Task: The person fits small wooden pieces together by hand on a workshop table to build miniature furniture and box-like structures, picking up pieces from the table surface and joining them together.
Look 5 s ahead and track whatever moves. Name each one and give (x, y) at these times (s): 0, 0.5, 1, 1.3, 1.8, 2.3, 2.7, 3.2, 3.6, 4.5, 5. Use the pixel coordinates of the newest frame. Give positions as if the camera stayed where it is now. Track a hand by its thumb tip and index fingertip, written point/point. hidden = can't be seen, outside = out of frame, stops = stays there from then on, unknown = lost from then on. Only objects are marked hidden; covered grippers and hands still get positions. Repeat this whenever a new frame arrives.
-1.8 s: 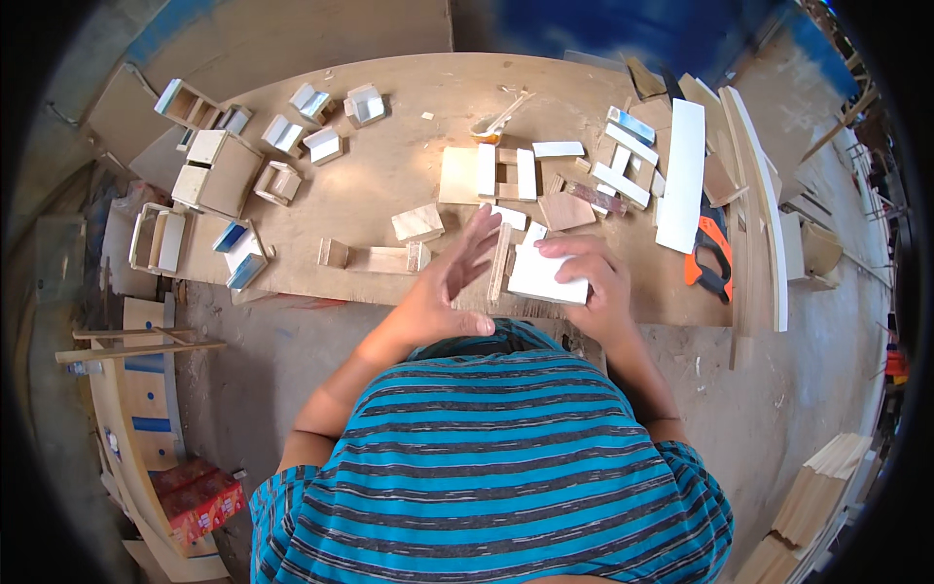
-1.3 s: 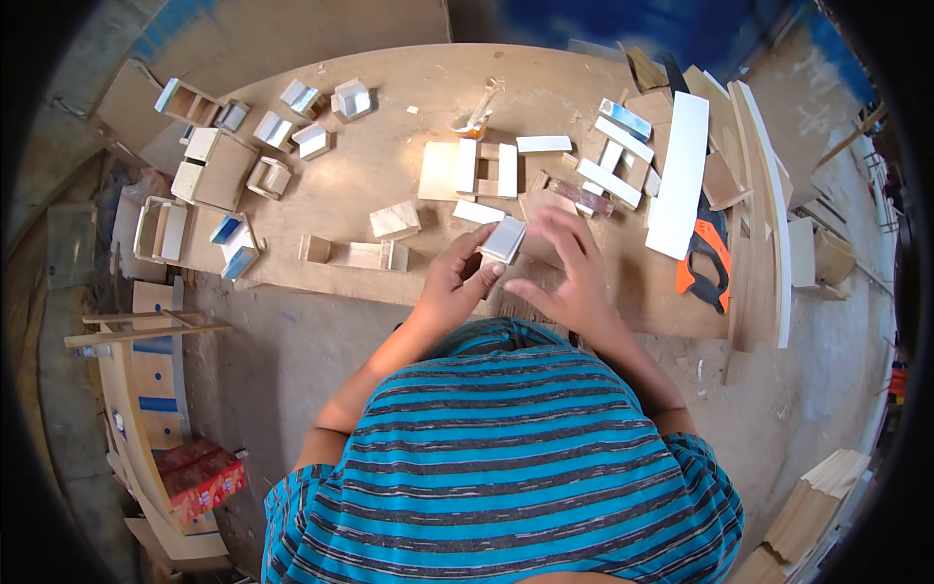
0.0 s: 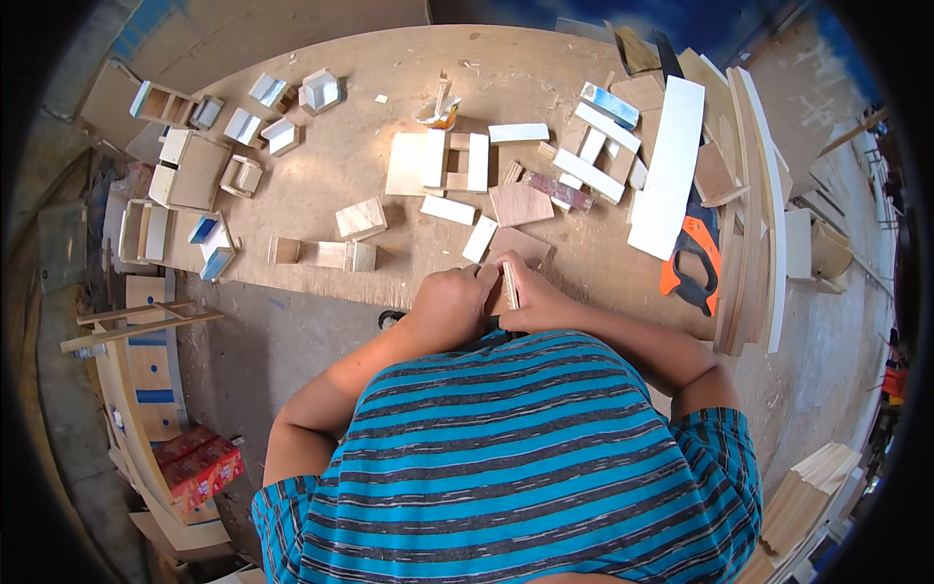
white T-shaped wooden assembly: (505, 288) (489, 293) (487, 303) (490, 328) (435, 272) (442, 264) (449, 259) (460, 275) (449, 257) (444, 248) (454, 235)
short white-faced wood strip: (479, 238) (479, 238) (479, 238) (479, 238) (479, 238) (479, 238) (479, 238) (479, 238) (479, 238) (494, 236) (502, 209)
reddish sanding block: (558, 191) (558, 191) (558, 191) (558, 191) (558, 191) (558, 191) (558, 191) (558, 191) (558, 191) (586, 200) (588, 198)
left hand: (489, 311)/(484, 277) (474, 308)/(485, 269) (480, 319)/(484, 279) (474, 324)/(482, 305) (449, 285)/(466, 264) (461, 279)/(462, 264) (466, 272)/(468, 253) (466, 275)/(474, 279) (468, 279)/(474, 265) (430, 246)/(445, 234) (455, 250)/(453, 232)
right hand: (502, 317)/(494, 270) (498, 323)/(487, 255) (497, 336)/(494, 289) (495, 351)/(504, 310) (501, 247)/(500, 232) (463, 246)/(465, 223) (466, 242)/(464, 220) (483, 255)/(467, 246) (512, 247)/(501, 241) (507, 246)/(499, 224) (509, 222)/(507, 196)

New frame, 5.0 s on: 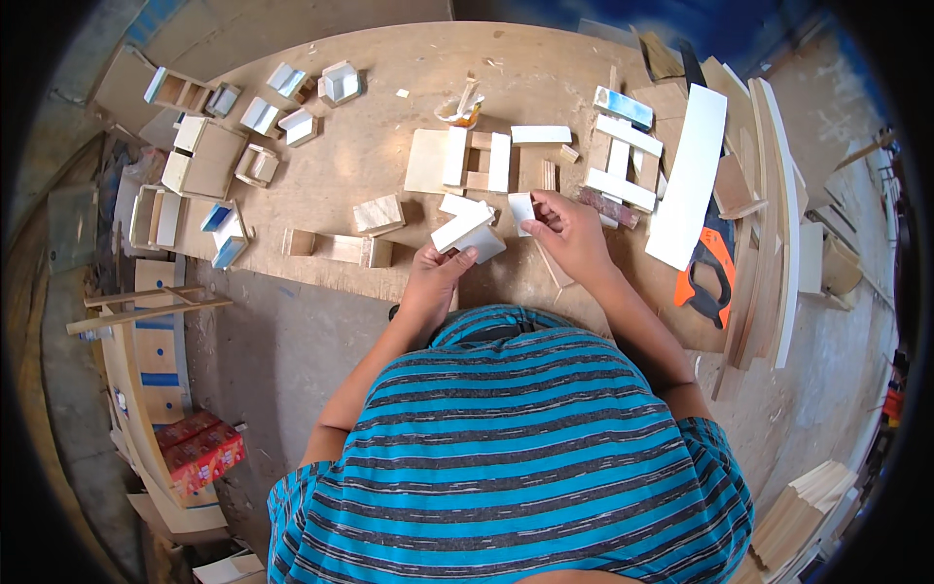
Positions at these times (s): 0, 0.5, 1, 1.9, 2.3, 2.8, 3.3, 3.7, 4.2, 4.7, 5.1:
white T-shaped wooden assembly: (471, 235) (475, 246) (475, 243) (480, 226) (490, 224) (504, 251) (506, 247) (504, 238) (463, 236) (449, 227) (446, 243)
short white-faced wood strip: (522, 213) (524, 229) (518, 261) (518, 261) (518, 261) (518, 261) (518, 261) (518, 261) (509, 255) (516, 234) (520, 239)
left hand: (472, 250)/(471, 232) (470, 253)/(472, 239) (470, 255)/(469, 240) (475, 255)/(476, 225) (483, 266)/(465, 214) (457, 244)/(483, 248) (487, 265)/(481, 241) (480, 259)/(476, 228) (461, 249)/(451, 228) (457, 249)/(440, 218) (444, 257)/(444, 232)
right hand: (527, 225)/(526, 198) (532, 233)/(520, 201) (512, 245)/(517, 231) (497, 258)/(495, 231) (510, 246)/(498, 234) (524, 238)/(513, 239) (521, 232)/(511, 233) (526, 228)/(512, 228) (517, 260)/(517, 240) (525, 245)/(524, 223) (486, 232)/(486, 208)

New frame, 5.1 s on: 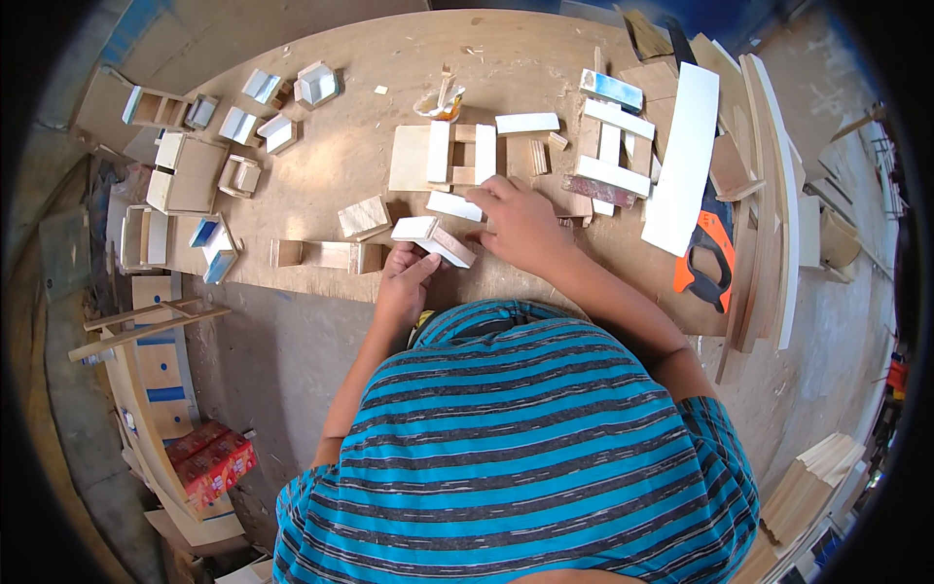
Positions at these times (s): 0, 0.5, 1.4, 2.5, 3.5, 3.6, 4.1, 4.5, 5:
white T-shaped wooden assembly: (436, 241) (453, 245) (459, 226) (461, 216) (471, 242) (478, 240) (455, 204) stops
longer white-faced wood strip: (455, 206) (501, 187) (496, 251) (508, 229) (518, 180) (528, 176) (503, 214) (505, 206) (509, 191)
left hand: (435, 256)/(434, 230) (450, 259)/(447, 227) (452, 231)/(454, 217) (463, 235)/(471, 231) (469, 238)/(464, 206) (474, 238)/(473, 205) (464, 225)/(467, 224) (470, 225)/(474, 225) (466, 223)/(476, 227)
right hand: (477, 227)/(475, 203) (523, 206)/(512, 192) (508, 260)/(507, 239) (513, 245)/(512, 210) (510, 267)/(502, 174) (533, 302)/(522, 162) (495, 251)/(510, 172) (492, 235)/(506, 173) (491, 234)/(498, 169)

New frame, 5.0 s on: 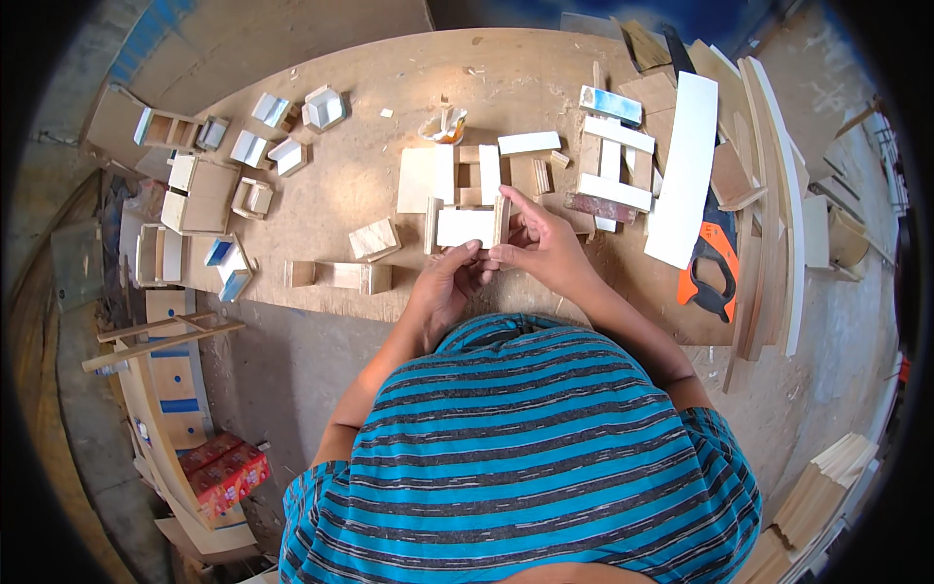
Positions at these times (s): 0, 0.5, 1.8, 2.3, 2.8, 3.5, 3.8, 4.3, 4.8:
white T-shaped wooden assembly: (463, 228) (474, 232) (491, 236) (476, 232) (460, 247) (476, 252) (483, 261) (479, 270) (474, 269)
longer white-faced wood strip: (501, 223) (521, 219) (538, 232) (530, 248) (519, 234) (516, 220) (517, 220) (521, 230) (522, 219)
left hand: (473, 243)/(482, 246) (486, 248)/(495, 248) (474, 255)/(459, 218) (471, 242)/(450, 205) (443, 233)/(449, 225) (471, 256)/(469, 235) (480, 251)/(482, 237) (471, 256)/(478, 242) (473, 260)/(477, 238)
right hand: (496, 253)/(502, 189) (500, 242)/(507, 186) (518, 235)/(512, 213) (506, 243)/(501, 233) (517, 230)/(503, 220) (527, 215)/(519, 185) (528, 207)/(522, 180) (525, 208)/(524, 197) (542, 209)/(531, 183)

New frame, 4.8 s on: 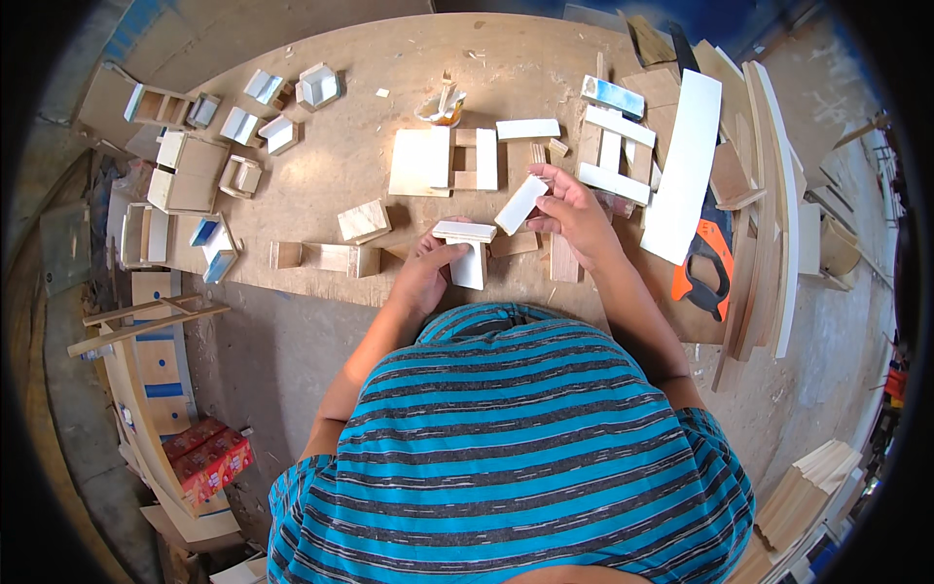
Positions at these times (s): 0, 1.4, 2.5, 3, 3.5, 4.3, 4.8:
white T-shaped wooden assembly: (466, 255) (456, 225) (466, 205) (469, 213) (470, 213) (469, 211) (474, 218)
short white-faced wood strip: (514, 244) (502, 245) (511, 216) (513, 205) (512, 214) (533, 214) (524, 219)
longer white-faced wood strip: (521, 204) (524, 184) stops
left hand: (464, 246)/(469, 224) (446, 231)/(430, 194) (424, 216)/(430, 193) (435, 226)/(444, 221) (437, 227)/(453, 224) (451, 236)/(458, 219) (458, 243)/(469, 224)
right hand: (538, 197)/(528, 170) (517, 257)/(507, 231) (518, 213)/(502, 197) (512, 224)/(511, 191) (514, 225)/(509, 201) (538, 200)/(519, 200) (531, 206)/(509, 196)

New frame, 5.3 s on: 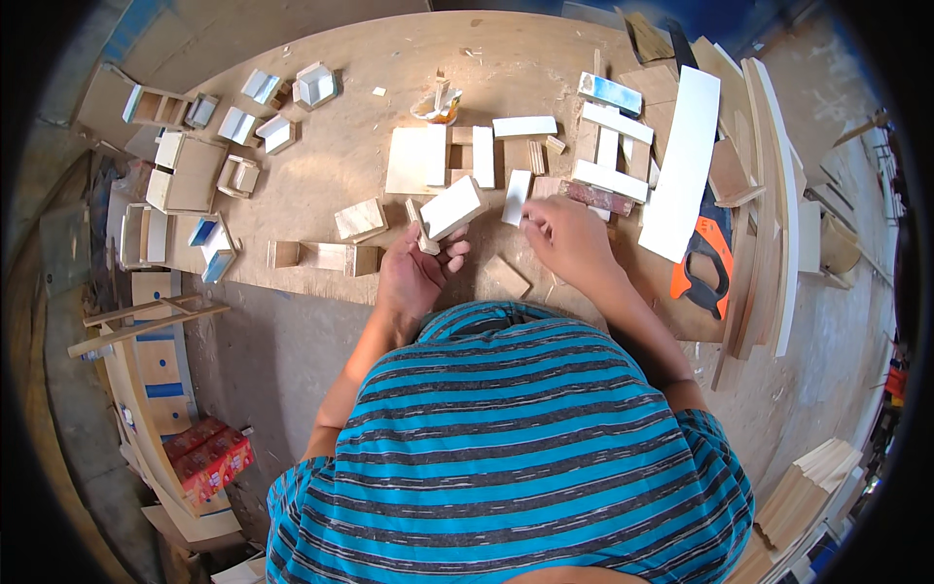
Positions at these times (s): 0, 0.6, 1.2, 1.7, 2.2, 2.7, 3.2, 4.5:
white T-shaped wooden assembly: (450, 209) (458, 214) (478, 221) (485, 226) (490, 230) (492, 235) (472, 226) (457, 241)
longer white-faced wood strip: (517, 197) (515, 199) (517, 210) (527, 211) (529, 213) (531, 214) (513, 217) (494, 231)
left hand: (414, 223)/(446, 214) (428, 232)/(453, 223) (453, 243)/(469, 232) (465, 254)/(473, 237) (466, 254)/(478, 244) (475, 265)/(479, 248) (419, 227)/(465, 231) (413, 241)/(472, 220)
right hand: (523, 231)/(524, 215) (514, 207)/(520, 174) (518, 208)/(506, 190) (529, 223)/(517, 189) (532, 224)/(520, 188) (533, 220)/(520, 189) (519, 212)/(503, 202) (493, 263)/(479, 196)

